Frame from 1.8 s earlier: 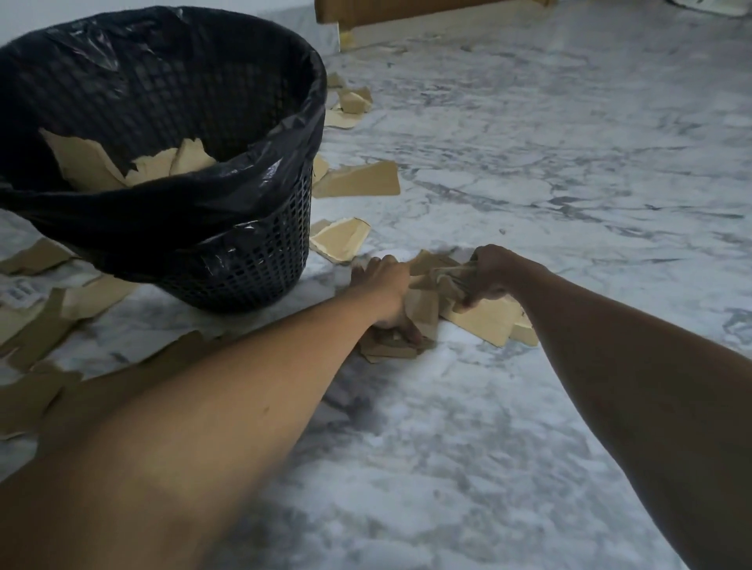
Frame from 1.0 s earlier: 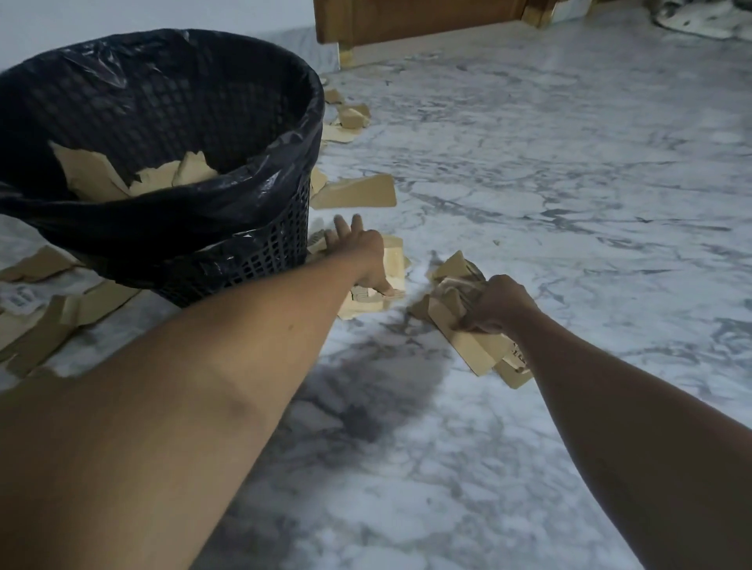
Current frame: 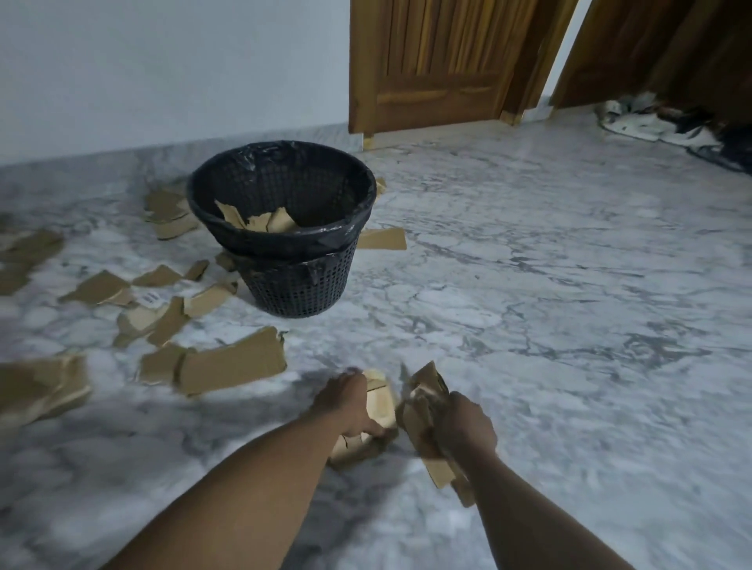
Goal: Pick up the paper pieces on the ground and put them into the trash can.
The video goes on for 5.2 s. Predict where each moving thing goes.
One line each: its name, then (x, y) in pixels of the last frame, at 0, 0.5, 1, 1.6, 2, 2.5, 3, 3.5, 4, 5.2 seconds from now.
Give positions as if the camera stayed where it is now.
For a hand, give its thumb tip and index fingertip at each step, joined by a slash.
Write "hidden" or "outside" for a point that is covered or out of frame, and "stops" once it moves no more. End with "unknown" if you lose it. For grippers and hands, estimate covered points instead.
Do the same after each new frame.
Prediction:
bunch of small cardboard scraps: (368, 417) (329, 132) (263, 195) hidden hidden hidden hidden hidden hidden hidden
bunch of long cardboard scraps: (432, 429) (411, 171) (315, 218) (315, 218) (315, 218) (315, 218) (315, 218) (315, 218) (315, 218) hidden
large corrugated cardboard piece: (233, 362) (233, 362) (233, 362) (233, 362) (226, 373) (209, 344) (221, 378) (239, 403) (186, 380) (82, 201)
bunch of torn cardboard pieces: (160, 364) (160, 364) (160, 364) (160, 364) (164, 378) (175, 412) (106, 397) (50, 385) (97, 404) (52, 217)
left hand: (386, 432)/(359, 391) (336, 120)/(315, 88) (248, 153)/(253, 166) (148, 304)/(146, 302) (154, 403)/(148, 356) (172, 418)/(140, 387) (112, 389)/(93, 388) (74, 373)/(7, 368) (90, 411)/(53, 394) (31, 223)/(21, 217)
right hand: (434, 410)/(441, 413) (407, 125)/(423, 132) (282, 93)/(293, 110) (153, 282)/(161, 280) (237, 395)/(229, 346) (219, 329)/(225, 333) (208, 377)/(225, 360) (231, 396)/(243, 386) (180, 383)/(192, 371) (89, 200)/(100, 184)

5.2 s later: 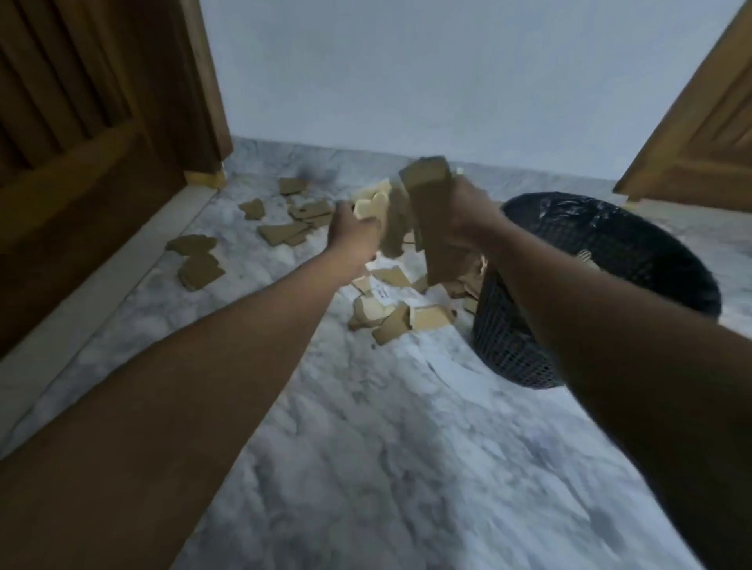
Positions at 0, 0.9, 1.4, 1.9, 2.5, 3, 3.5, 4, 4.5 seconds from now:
black mesh trash can with liner: (582, 282) (552, 256) (392, 99) (374, 144) (373, 152) (379, 158) stops
bunch of jagged cardboard scraps: (200, 271) (200, 271) (200, 271) (200, 271) (200, 271) (230, 276) (245, 273) (209, 252) (233, 245)
bunch of flat cardboard scraps: (348, 266) (348, 266) (348, 266) (348, 266) (348, 266) (333, 270) (319, 258) (280, 261) (283, 272)
left hand: (375, 219)/(365, 209) (494, 207)/(490, 195) (345, 89)/(324, 58) (326, 128)/(316, 112) (305, 155)/(293, 134) (245, 286)/(233, 291) (254, 274)/(232, 267) (225, 250)/(203, 231) (243, 255)/(226, 244)
right hand: (431, 218)/(439, 203) (664, 229)/(652, 236) (413, 120)/(410, 127) (368, 156)/(371, 156) (377, 140)/(386, 161) (324, 276)/(341, 268) (313, 246)/(317, 246) (270, 246)/(280, 257) (279, 256)/(294, 254)

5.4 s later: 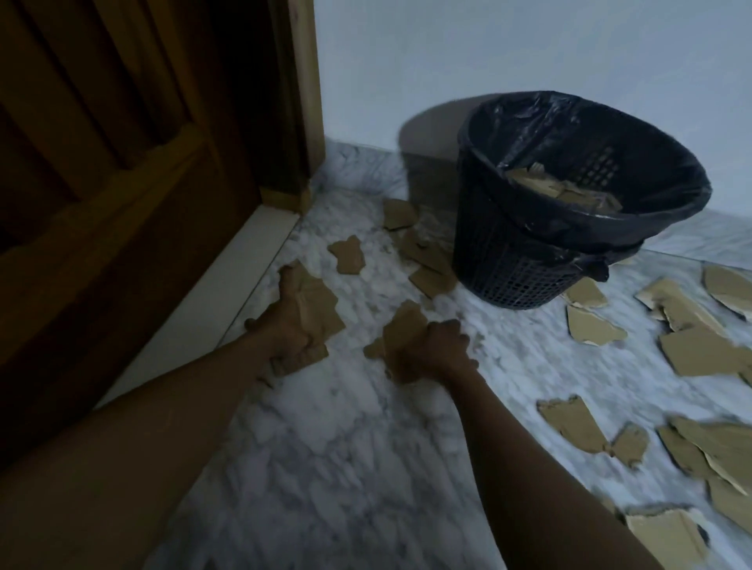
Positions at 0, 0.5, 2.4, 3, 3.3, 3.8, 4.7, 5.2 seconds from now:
bunch of jagged cardboard scraps: (305, 320) (357, 279) (398, 227) (365, 249) (356, 292) (479, 54) hidden hidden
bunch of flat cardboard scraps: (402, 341) (406, 313) (396, 291) (402, 310) (393, 359) (524, 129) hidden hidden
bunch of cardboard scraps with white label: (543, 506) (543, 506) (543, 506) (543, 506) (543, 506) (543, 506) (543, 506) (562, 466)
thick bunch of cardboard scraps: (667, 538) (667, 538) (667, 538) (667, 538) (667, 538) (667, 538) (667, 538) (667, 557)
left hand: (312, 338)/(288, 290) (354, 320)/(354, 264) (387, 240)/(386, 225) (349, 282)/(345, 232) (347, 321)/(334, 285) (472, 117)/(459, 105) (615, 476)/(519, 413) (623, 519)/(558, 449)
right hand: (400, 346)/(429, 329) (405, 283)/(416, 290) (397, 270)/(401, 268) (400, 297)/(412, 281) (378, 337)/(402, 324) (538, 133)/(563, 111) (653, 338)/(665, 340) outside/(680, 536)

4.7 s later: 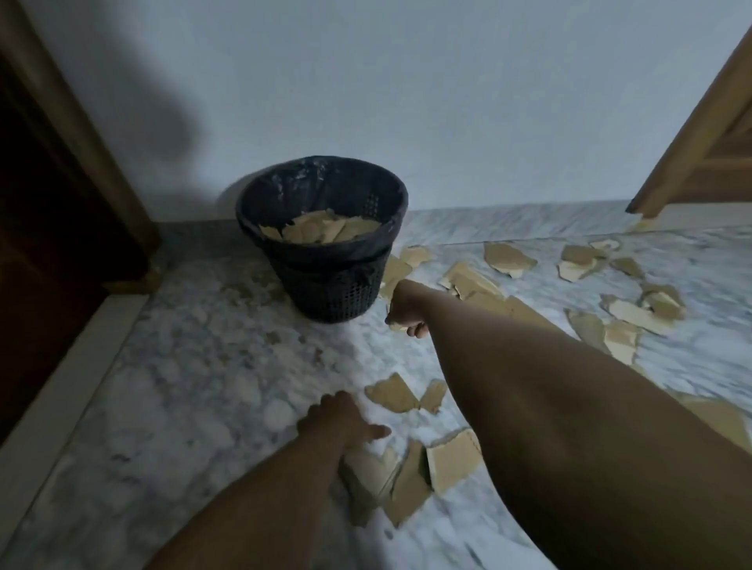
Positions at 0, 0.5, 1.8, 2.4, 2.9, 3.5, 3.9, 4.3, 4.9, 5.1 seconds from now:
bunch of cardboard scraps with white label: (369, 472) (380, 431) (389, 426) (382, 407) (445, 398) (408, 337) (414, 334) (416, 304) (422, 299) (425, 296)
thick bunch of cardboard scraps: (454, 458) (458, 467) (476, 375) (450, 398) (481, 432) (503, 389) (494, 385) stops
left hand: (396, 422)/(343, 402) (410, 451)/(383, 419) (394, 434)/(386, 387) (394, 399)/(391, 397) (453, 412)/(437, 383) (420, 347)/(401, 303) (419, 354)/(409, 311) (424, 319)/(408, 286) (427, 313)/(409, 292) (427, 315)/(414, 277)
right hand: (391, 317)/(402, 315) (464, 479)/(468, 449) (472, 363)/(465, 376) (425, 391)/(432, 384) (464, 406)/(484, 408) (488, 393)/(510, 371) (473, 385)/(509, 370) (472, 383)/(505, 366) stops

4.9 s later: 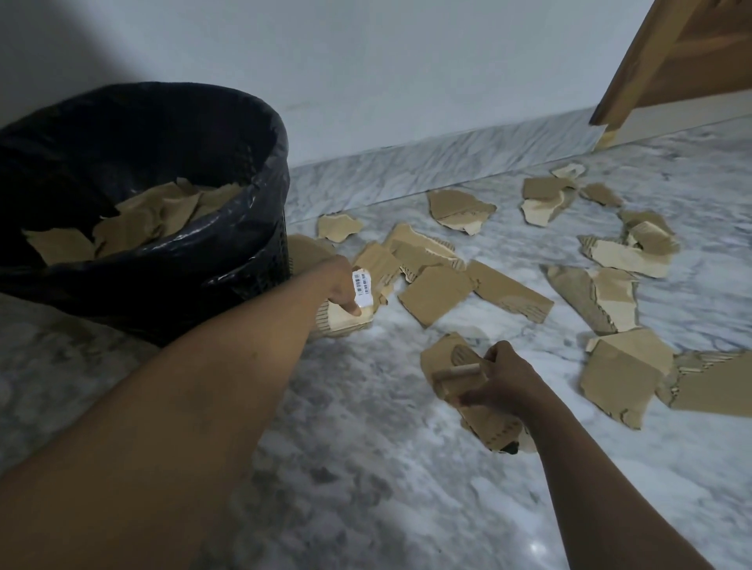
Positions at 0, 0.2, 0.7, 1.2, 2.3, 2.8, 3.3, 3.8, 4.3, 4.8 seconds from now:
bunch of cardboard scraps with white label: (355, 291) (358, 285) (351, 275) (352, 275) (370, 248) (372, 262) (350, 353) (291, 451) (347, 366) outside
thick bunch of cardboard scraps: (472, 391) (473, 391) (470, 389) (425, 318) (407, 300) (404, 308) (389, 415) (371, 502) (448, 456) outside
left hand: (365, 310)/(336, 281) (366, 312)/(339, 258) (364, 294)/(332, 256) (362, 300)/(338, 255) (374, 273)/(354, 224) (375, 290)/(356, 239) (352, 387)/(319, 329) (320, 489)/(294, 445) (371, 408)/(359, 395) outside
right hand: (448, 401)/(482, 366) (446, 402)/(483, 366) (451, 396)/(484, 364) (426, 349)/(428, 304) (414, 310)/(409, 277) (410, 326)/(404, 282) (384, 421)/(384, 374) (337, 534)/(385, 474) (431, 465)/(459, 425) outside

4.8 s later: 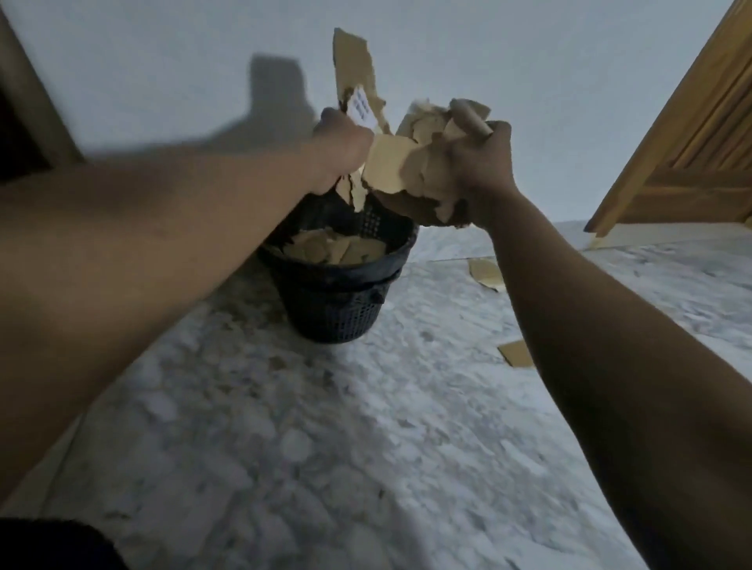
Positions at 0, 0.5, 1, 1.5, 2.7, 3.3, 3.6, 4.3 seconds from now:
black mesh trash can with liner: (335, 268) (334, 260) (434, 267) (733, 243) outside stops
bunch of cardboard scraps with white label: (357, 118) (335, 227) hidden hidden hidden hidden hidden hidden
thick bunch of cardboard scraps: (429, 162) (355, 245) hidden hidden hidden hidden hidden hidden
stack of torn cardboard pieces: (601, 393) (601, 393) (601, 393) (601, 393) (601, 393) (604, 389) (615, 333) (567, 289)
wide tapered cardboard piece: (667, 407) (667, 407) (667, 407) (667, 407) (667, 407) (663, 392) (661, 336) (602, 329)
left hand: (362, 133)/(342, 123) (295, 233)/(270, 227) (422, 202)/(415, 207) (722, 236)/(713, 234) (672, 352)/(662, 347) (630, 390)/(636, 382) (631, 332)/(633, 329) (575, 288)/(557, 290)
right hand: (445, 137)/(467, 125) (377, 243)/(414, 236) (519, 225)/(511, 243) outside (703, 380)/(725, 385) (675, 405)/(697, 413) (676, 343)/(689, 340) (605, 314)/(605, 326)

